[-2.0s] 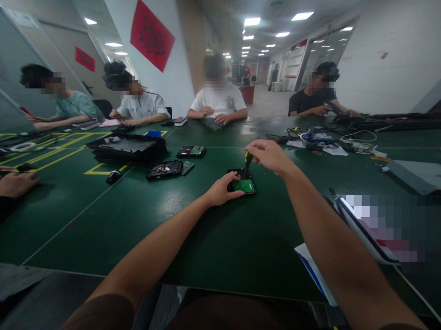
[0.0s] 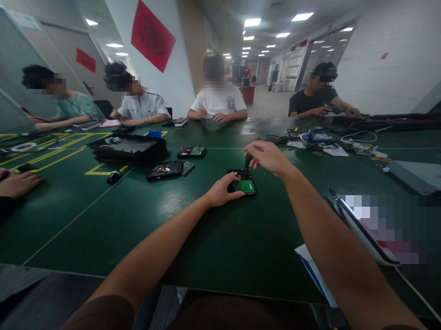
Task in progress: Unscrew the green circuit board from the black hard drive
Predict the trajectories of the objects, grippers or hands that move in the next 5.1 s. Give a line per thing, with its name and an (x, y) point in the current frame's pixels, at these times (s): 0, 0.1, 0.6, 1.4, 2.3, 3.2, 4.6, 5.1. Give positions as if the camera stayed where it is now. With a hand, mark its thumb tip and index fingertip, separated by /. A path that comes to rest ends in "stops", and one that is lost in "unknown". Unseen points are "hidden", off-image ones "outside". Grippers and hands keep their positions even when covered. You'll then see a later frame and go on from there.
right hand: (246, 147)/(245, 152) (247, 147)/(244, 152) (245, 147)/(245, 153) (241, 150)/(238, 155) (240, 153)/(241, 157) (242, 151)/(238, 156) stops

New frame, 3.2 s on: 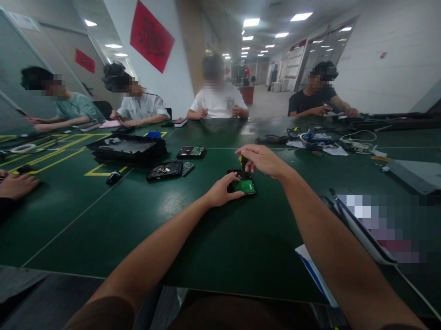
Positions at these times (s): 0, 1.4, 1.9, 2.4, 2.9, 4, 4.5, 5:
right hand: (241, 151)/(237, 156) (243, 151)/(245, 153) (244, 151)/(245, 154) (243, 152)/(245, 153) (244, 150)/(245, 154) (244, 151)/(246, 154) (244, 149)/(247, 154) (244, 147)/(246, 150)

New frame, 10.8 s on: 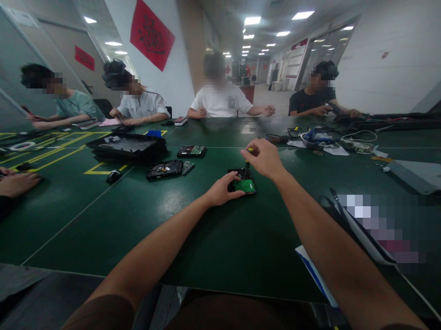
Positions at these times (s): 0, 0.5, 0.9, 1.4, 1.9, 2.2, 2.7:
right hand: (243, 151)/(249, 150) (243, 148)/(244, 153) (248, 145)/(244, 152) (252, 142)/(243, 155) (249, 146)/(245, 158) (255, 142)/(244, 156) (252, 143)/(245, 156)

